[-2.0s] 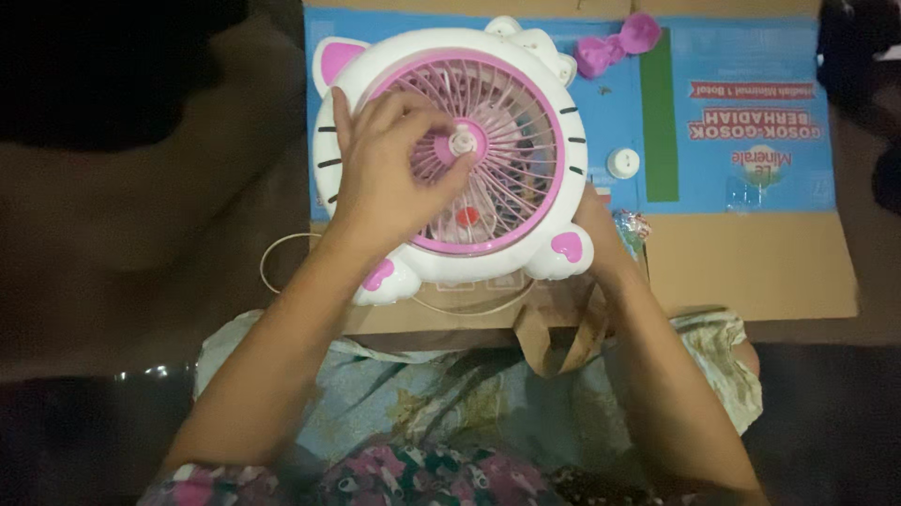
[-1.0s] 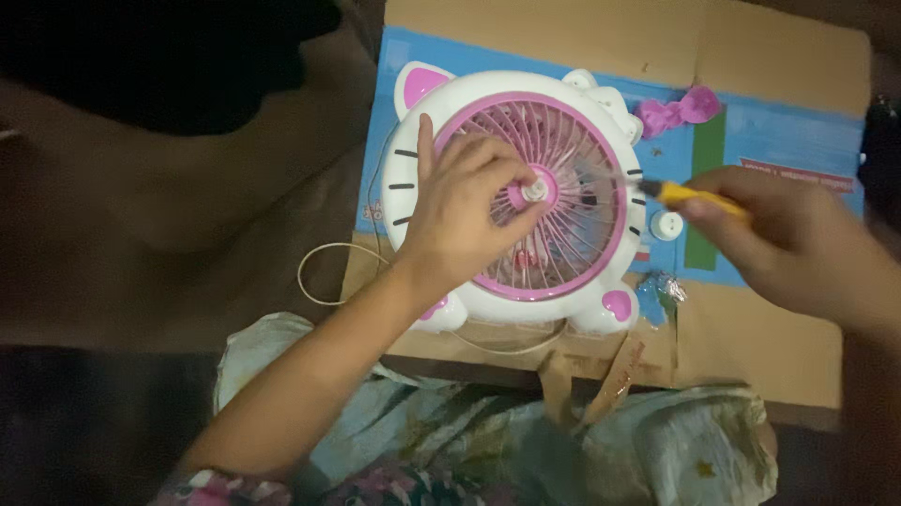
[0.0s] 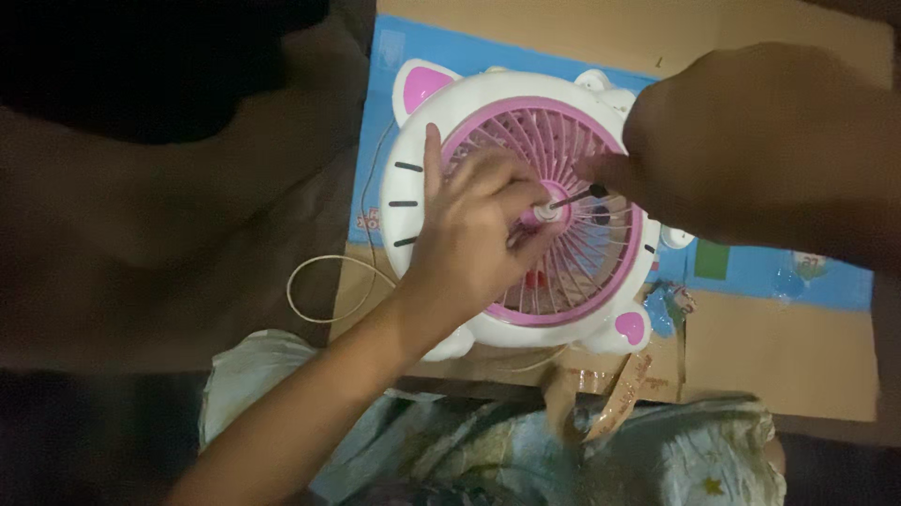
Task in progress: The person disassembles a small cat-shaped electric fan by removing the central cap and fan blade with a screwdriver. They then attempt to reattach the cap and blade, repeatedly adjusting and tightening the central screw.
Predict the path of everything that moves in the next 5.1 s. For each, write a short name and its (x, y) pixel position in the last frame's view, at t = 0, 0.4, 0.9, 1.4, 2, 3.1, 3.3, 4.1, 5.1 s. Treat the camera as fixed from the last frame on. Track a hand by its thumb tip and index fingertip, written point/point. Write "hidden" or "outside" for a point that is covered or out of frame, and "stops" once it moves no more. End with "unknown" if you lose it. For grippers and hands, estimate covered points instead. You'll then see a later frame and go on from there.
yellow-handled screwdriver: (597, 191) (627, 190) (599, 192) (588, 198) (578, 203) (601, 189) (589, 199) (581, 199) (592, 189)
right hand: (616, 186)/(709, 190) (642, 197)/(658, 162) (661, 197)/(631, 154) (670, 199)/(642, 163) (683, 208)/(652, 167) (659, 214)/(650, 165) (671, 206)/(663, 167) (664, 195)/(694, 160) (665, 203)/(657, 165)

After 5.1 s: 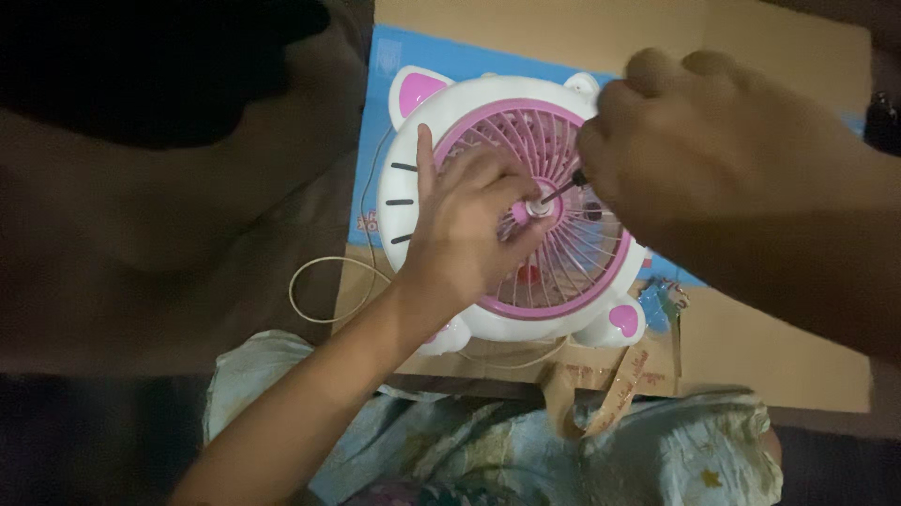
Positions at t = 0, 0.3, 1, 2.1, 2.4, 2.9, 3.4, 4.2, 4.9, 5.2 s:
yellow-handled screwdriver: (577, 179) (560, 194) (629, 175) (636, 199) (630, 233) (615, 222) (593, 235) (626, 196) (612, 180) (608, 178)
small white fan hub cap: (539, 207) (538, 207) (538, 203) (541, 198) (544, 197) (537, 195) (539, 196) (560, 208) (555, 184) (553, 179)
left hand: (546, 227)/(532, 203) (549, 224)/(532, 198) (549, 221)/(532, 187) (539, 221)/(550, 183) (545, 221)/(549, 183) (546, 221)/(548, 180) (546, 224)/(547, 184) (557, 243)/(584, 184) (542, 208)/(551, 170) (543, 196)/(553, 164)
right hand: (646, 189)/(638, 152) (627, 213)/(605, 144) (597, 198)/(595, 199) (621, 222)/(602, 224) (643, 255)/(640, 241) (638, 245)/(641, 239) (602, 247)/(590, 258) (606, 232)/(591, 223) (571, 206)/(569, 190) (568, 198)/(565, 183)

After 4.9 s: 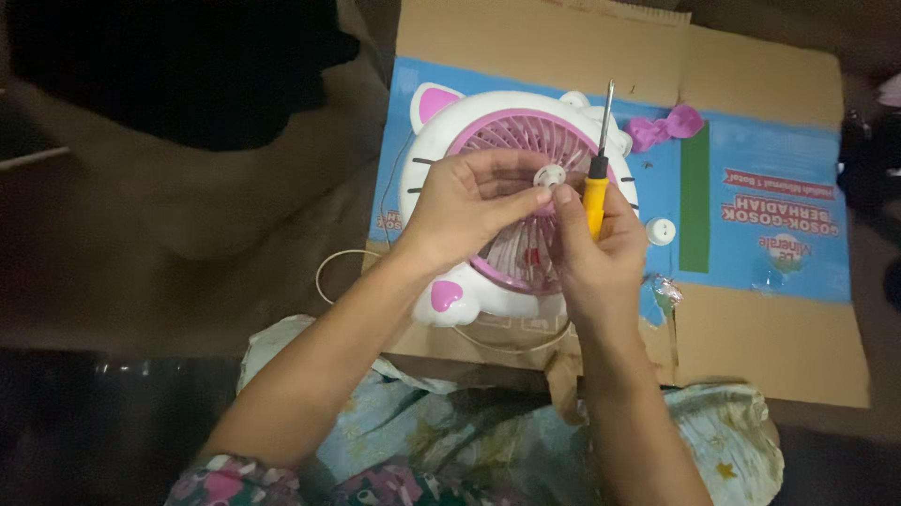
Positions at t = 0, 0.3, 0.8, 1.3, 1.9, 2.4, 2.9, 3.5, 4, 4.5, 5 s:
yellow-handled screwdriver: (597, 171) (594, 170) (592, 176) (587, 184) (599, 184) (605, 179) (682, 217) (826, 269) (830, 285) (825, 261) (800, 279)
small white fan hub cap: (550, 177) (548, 171) (563, 184) (558, 191) (550, 172) (562, 181) (645, 228) (711, 264) (698, 261) (693, 256) (724, 335)
left hand: (540, 197)/(547, 167) (539, 183)/(547, 159) (542, 190)/(548, 162) (544, 196)/(554, 175) (534, 182)/(543, 163) (546, 203)/(554, 170) (642, 245)/(656, 212) (721, 279)/(711, 246) (709, 278)/(698, 240) (704, 268)/(694, 240) (733, 349)/(733, 327)
right hand: (564, 194)/(563, 182) (561, 187)/(559, 177) (579, 190)/(565, 209) (564, 200)/(552, 200) (552, 194)/(560, 180) (572, 194)/(565, 191) (671, 235)/(657, 231) (801, 262)/(794, 261) (785, 265)/(786, 261) (809, 256)/(792, 253) (794, 275)/(785, 275)

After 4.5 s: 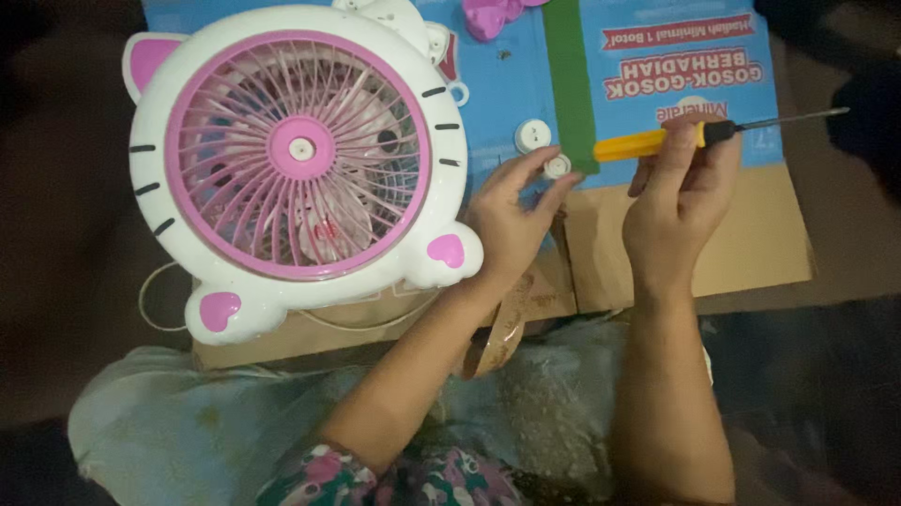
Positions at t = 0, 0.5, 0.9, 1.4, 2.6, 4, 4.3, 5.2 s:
yellow-handled screwdriver: (707, 134) (703, 157) (722, 340) hidden hidden (562, 140) (517, 181) (461, 232)
small white fan hub cap: (556, 167) (591, 268) (470, 366) (437, 375) (351, 378) (201, 130) (318, 161) (352, 225)
left hand: (572, 179)/(553, 146) (602, 285)/(601, 255) (486, 387)/(498, 351) (443, 407)/(455, 366) (357, 426)/(379, 366) (190, 142)/(210, 105) (288, 150)/(331, 143) (316, 244)/(358, 200)
right hand: (684, 132)/(668, 132) (695, 154)/(686, 156) (676, 349)/(698, 345) (702, 380)/(724, 402) (429, 301)/(456, 283) (519, 130)/(509, 140) (458, 175)/(456, 144) (381, 221)/(379, 204)

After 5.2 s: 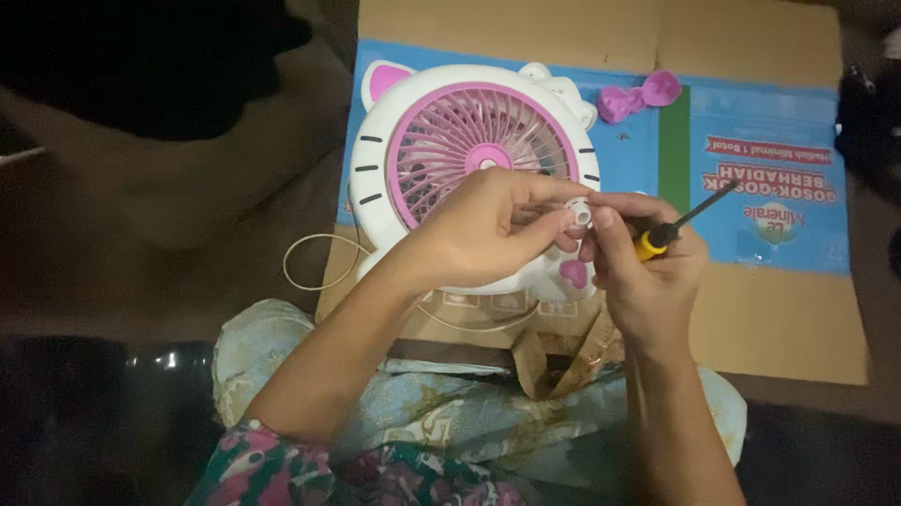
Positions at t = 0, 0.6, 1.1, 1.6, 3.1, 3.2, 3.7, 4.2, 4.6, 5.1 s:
yellow-handled screwdriver: (664, 233) (625, 150) (552, 149) (526, 151) (525, 148) (533, 147) (528, 158) (519, 158) (518, 161) (523, 151)
small white fan hub cap: (579, 214) (549, 143) (500, 154) (493, 155) (488, 158) (491, 155) (489, 161) stops
left hand: (562, 218)/(587, 197) (501, 153)/(509, 119) (494, 197)/(496, 128) (493, 200)/(495, 128) (488, 198)/(485, 131) stops
right hand: (600, 215)/(597, 205) (559, 161)/(563, 148) (513, 165)/(517, 144) (503, 166)/(501, 142) (488, 163)/(505, 152) (492, 160)/(509, 149) (504, 170)/(487, 149) (503, 178)/(489, 150) (496, 176)/(488, 149) (503, 177)/(489, 155)

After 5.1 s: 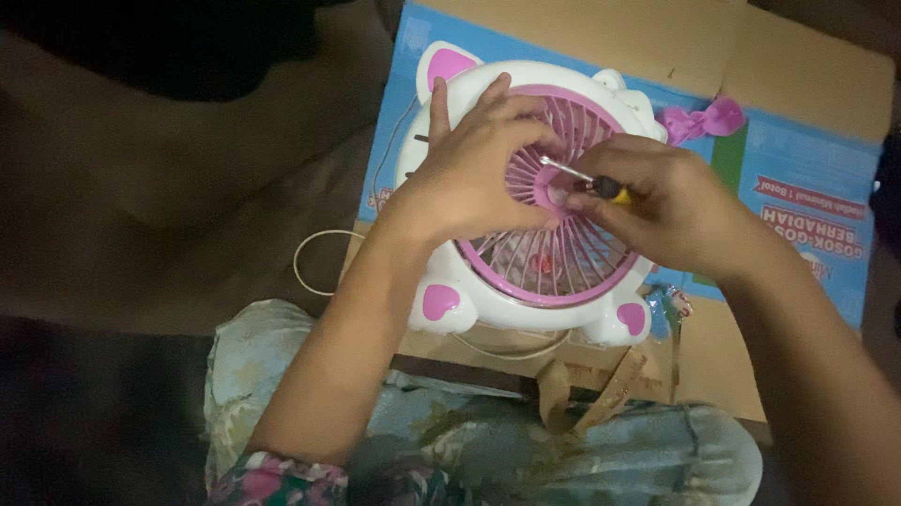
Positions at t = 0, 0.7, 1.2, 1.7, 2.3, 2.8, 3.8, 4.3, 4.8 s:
yellow-handled screwdriver: (604, 187) (652, 161) (640, 168) (625, 175) (611, 203) (596, 186) (597, 185) (583, 187) (596, 191)
small white fan hub cap: (560, 193) (593, 176) (580, 184) (567, 186) (558, 193) (556, 188) (558, 190) (554, 192) (550, 193)
left hand: (548, 232)/(554, 156) (556, 224)/(561, 155) (562, 191)/(566, 172) (548, 193)/(555, 182) (552, 201)/(548, 182) (535, 211)/(534, 150) (540, 233)/(523, 160) (535, 235)/(520, 184) (534, 230)/(526, 152)
right hand: (574, 212)/(561, 184) (608, 175)/(599, 170) (600, 188)/(591, 171) (586, 196)/(580, 178) (572, 207)/(575, 184) (561, 197)/(572, 180) (559, 195)/(575, 179) (549, 194)/(565, 183) (556, 199)/(565, 181)

